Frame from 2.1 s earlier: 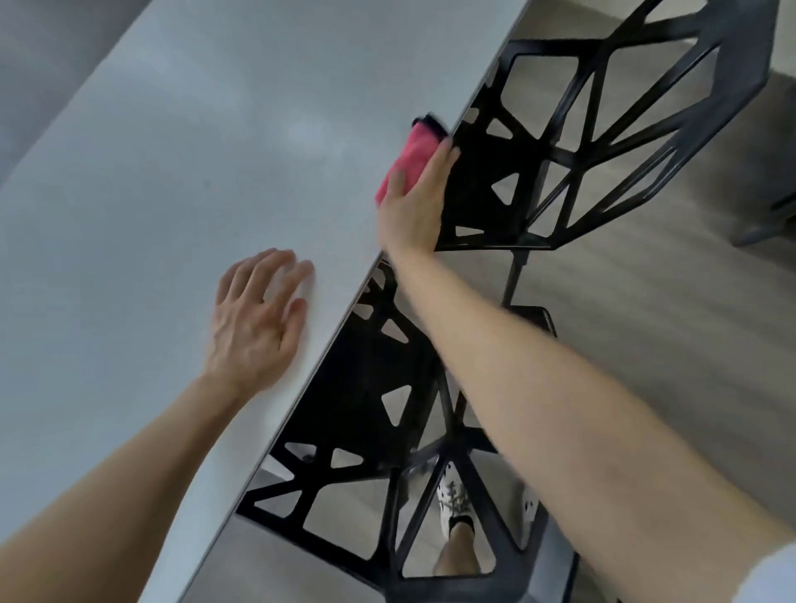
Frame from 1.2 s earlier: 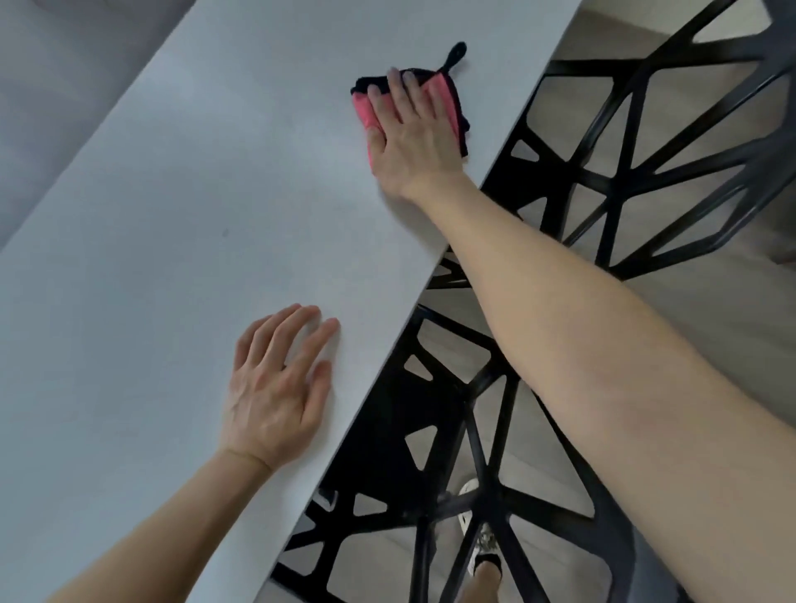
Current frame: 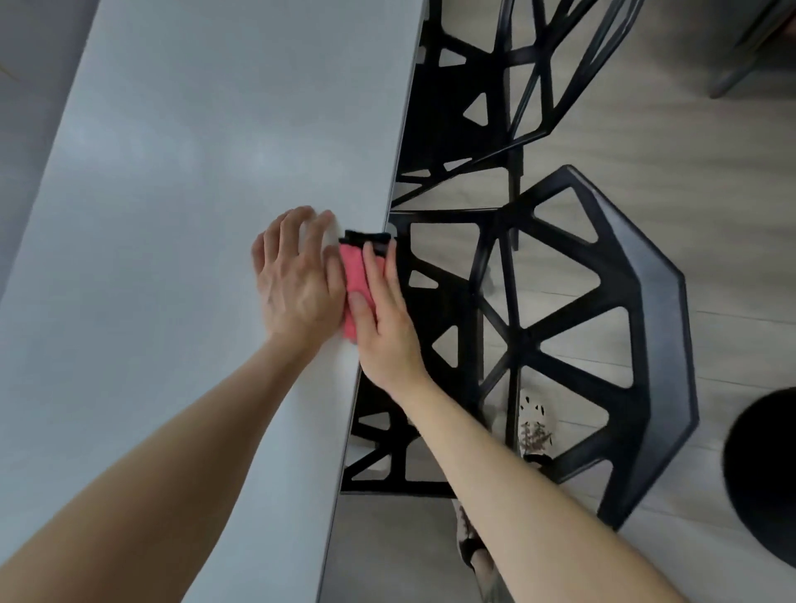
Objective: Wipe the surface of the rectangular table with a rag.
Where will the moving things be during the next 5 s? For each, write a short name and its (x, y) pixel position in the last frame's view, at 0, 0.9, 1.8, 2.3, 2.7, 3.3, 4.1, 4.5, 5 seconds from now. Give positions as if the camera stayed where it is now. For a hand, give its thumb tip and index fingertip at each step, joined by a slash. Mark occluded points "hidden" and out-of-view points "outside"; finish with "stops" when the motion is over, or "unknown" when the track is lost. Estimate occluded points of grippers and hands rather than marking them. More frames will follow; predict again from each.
pink rag with black trim: (364, 283) (324, 406) (361, 299) (349, 342) (346, 374) (338, 406) outside (307, 558) (280, 484)
left hand: (323, 250)/(323, 218) (264, 413)/(269, 402) (263, 430)/(260, 409) (267, 429)/(263, 407) (266, 427)/(263, 406) (266, 428)/(264, 408) outside/(227, 591) outside/(215, 591) outside/(217, 588)
right hand: (353, 286)/(367, 235) (304, 451)/(288, 401) (344, 307)/(355, 262) (338, 350)/(364, 302) (335, 380)/(361, 331) (326, 418)/(358, 367) outside (288, 569)/(312, 516) (239, 520)/(233, 457)

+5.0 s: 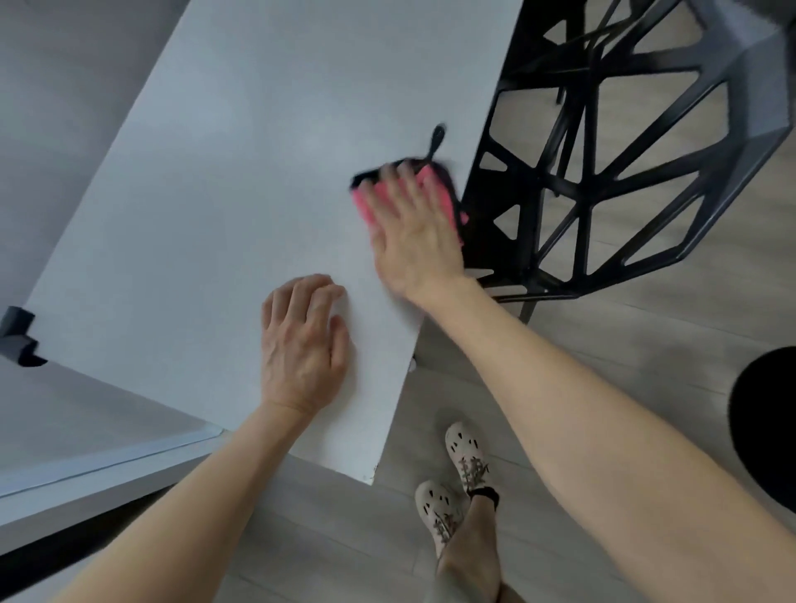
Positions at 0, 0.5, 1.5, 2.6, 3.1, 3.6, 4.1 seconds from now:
pink rag with black trim: (408, 203) (364, 207) (386, 380) (227, 336) (227, 344) (183, 381) (121, 355)
left hand: (331, 321)/(333, 294) (327, 324)/(330, 308) (345, 317)/(338, 300) (152, 399)/(167, 392) (275, 362)/(245, 349) (205, 415)/(195, 400) (112, 356)/(114, 369)
right hand: (373, 218)/(368, 179) (332, 227)/(315, 195) (380, 382)/(403, 337) (202, 391)/(186, 362) (250, 301)/(254, 308) (174, 318)/(133, 312) (174, 327)/(96, 314)

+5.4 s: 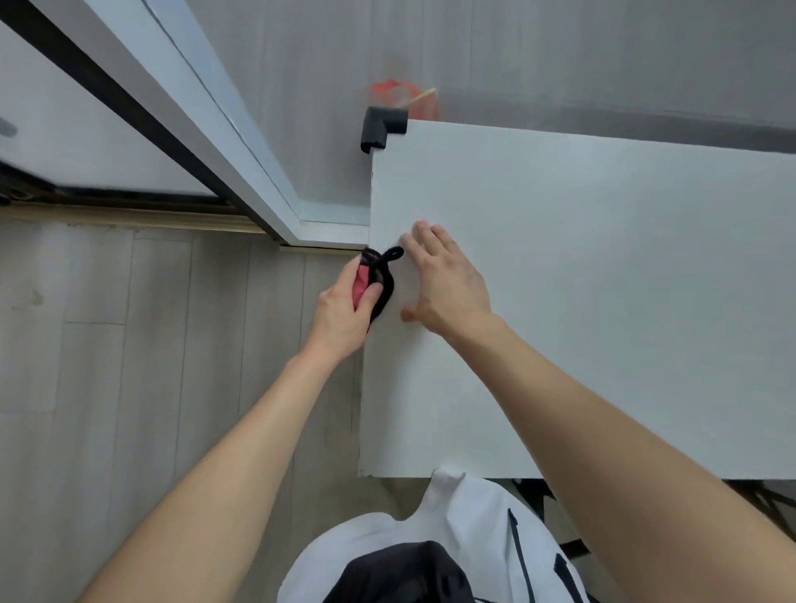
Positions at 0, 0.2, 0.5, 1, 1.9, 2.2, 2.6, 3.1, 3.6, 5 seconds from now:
pink rag with black trim: (372, 283) (381, 203) (369, 345) (369, 422) (371, 403) (370, 347) (381, 188) (465, 184) (532, 189) (442, 139)
left hand: (372, 284)/(365, 254) (385, 209)/(370, 181) (367, 350)/(363, 315) (371, 427)/(358, 389) (376, 412)/(354, 378) (374, 353)/(358, 323) (383, 194)/(367, 184) (457, 220)/(468, 168) (418, 270)/(424, 170) (424, 268)/(432, 170)
right hand: (399, 310)/(407, 230) (402, 311)/(413, 223) (401, 313)/(411, 227) (414, 383)/(417, 334) (406, 397)/(403, 346) (419, 370)/(409, 351) (442, 237)/(440, 226) (522, 202)/(518, 192) (504, 196)/(500, 162) (402, 132)/(408, 144)

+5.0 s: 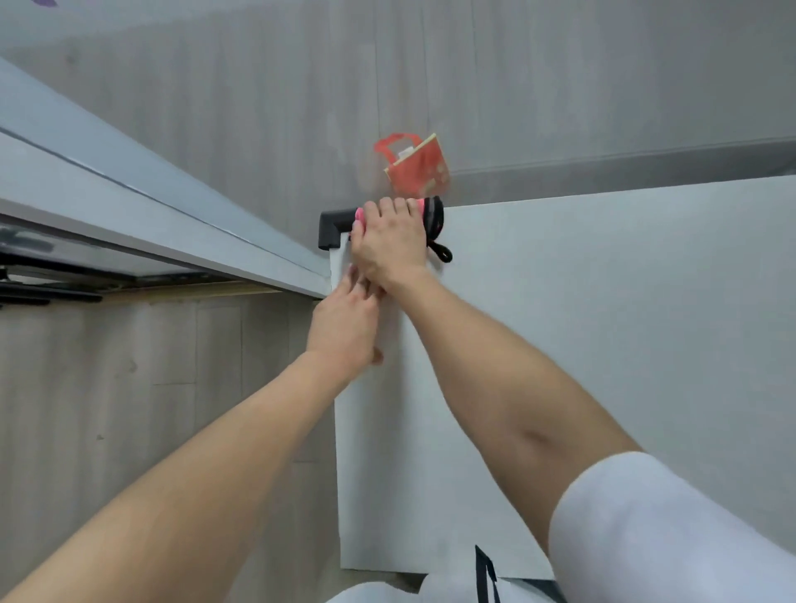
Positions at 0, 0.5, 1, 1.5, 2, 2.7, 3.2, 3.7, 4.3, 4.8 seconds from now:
pink rag with black trim: (399, 223) (402, 221) (500, 212) (655, 203) (769, 193) (639, 195) (702, 191) (781, 189) (614, 447) outside
left hand: (389, 355)/(384, 261) (388, 357)/(383, 268) (385, 355)/(389, 260) (399, 313)/(400, 286) (530, 320)/(596, 238) (534, 321)/(598, 240) (537, 321)/(604, 236) (529, 323)/(600, 237) (540, 450)/(546, 391) outside
right hand: (356, 226)/(369, 231) (368, 221)/(380, 231) (472, 210)/(476, 216) (630, 186)/(632, 203) (740, 176)/(742, 191) (606, 190)/(607, 205) (668, 186)/(664, 191) (737, 187)/(712, 187) (619, 452)/(598, 441) outside

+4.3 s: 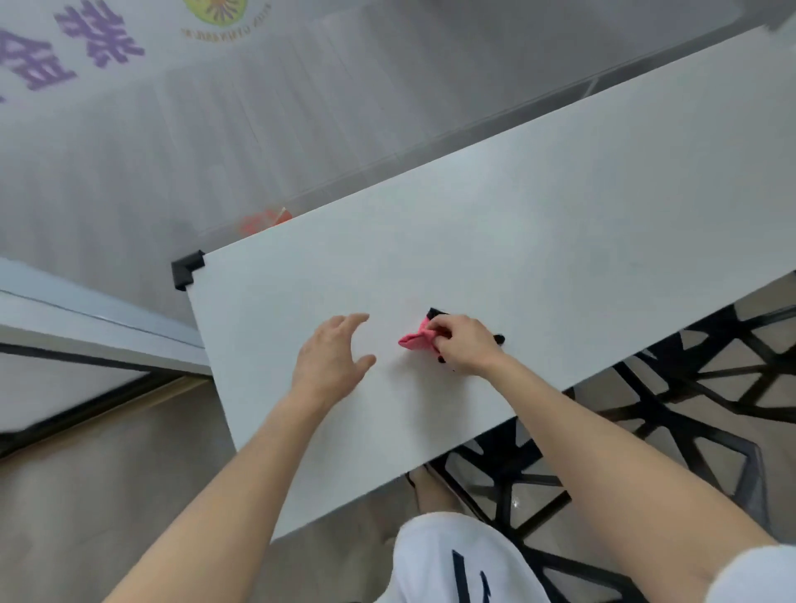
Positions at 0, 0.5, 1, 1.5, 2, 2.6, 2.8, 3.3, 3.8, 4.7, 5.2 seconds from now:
pink rag with black trim: (432, 336) outside outside outside outside (784, 244) (686, 182) (555, 172) (497, 147) (570, 114) (559, 120)
left hand: (376, 353)/(367, 312) (415, 591)/(427, 587) outside outside outside (776, 253)/(759, 249) (687, 174)/(650, 160) (550, 228)/(498, 172) (547, 230)/(494, 175) (544, 226)/(494, 167) (544, 227)/(495, 168)
right hand: (435, 336)/(422, 337) outside/(447, 567) outside outside outside outside (714, 176)/(714, 171) (564, 168)/(545, 160) (486, 154)/(478, 138) (549, 118)/(557, 121) (540, 125)/(533, 122)

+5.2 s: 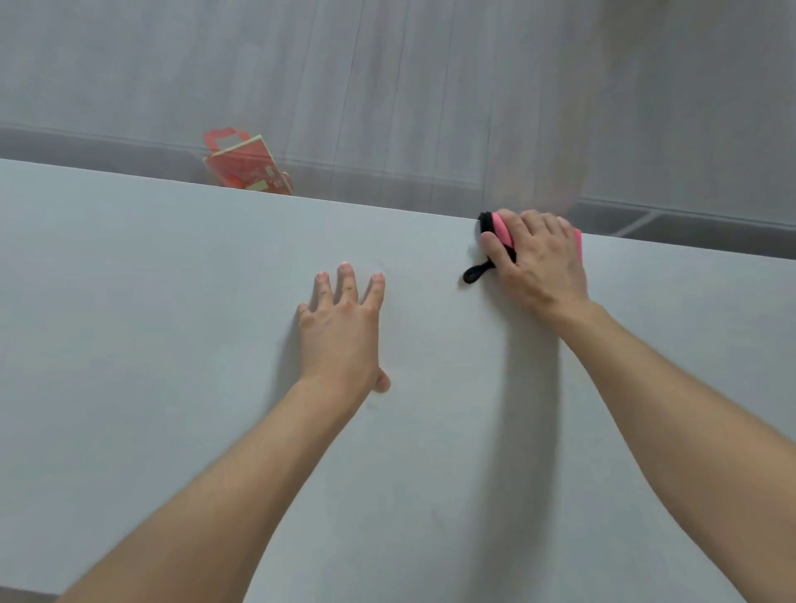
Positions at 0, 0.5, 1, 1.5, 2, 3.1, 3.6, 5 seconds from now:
pink rag with black trim: (530, 242) (482, 234) (389, 222) (392, 224) (578, 250) (616, 257) (457, 232) (642, 484)
left hand: (387, 379)/(374, 261) (392, 379)/(377, 258) (391, 379)/(377, 255) (390, 379)/(376, 261) (385, 368)/(399, 276) (441, 414)/(446, 290) (442, 416)/(450, 293) (460, 447)/(461, 382)
right hand: (493, 234)/(501, 221) (451, 223)/(457, 217) (350, 212)/(358, 212) (350, 213)/(363, 210) (539, 229)/(550, 238) (585, 242)/(593, 239) (418, 230)/(428, 218) (656, 495)/(631, 490)

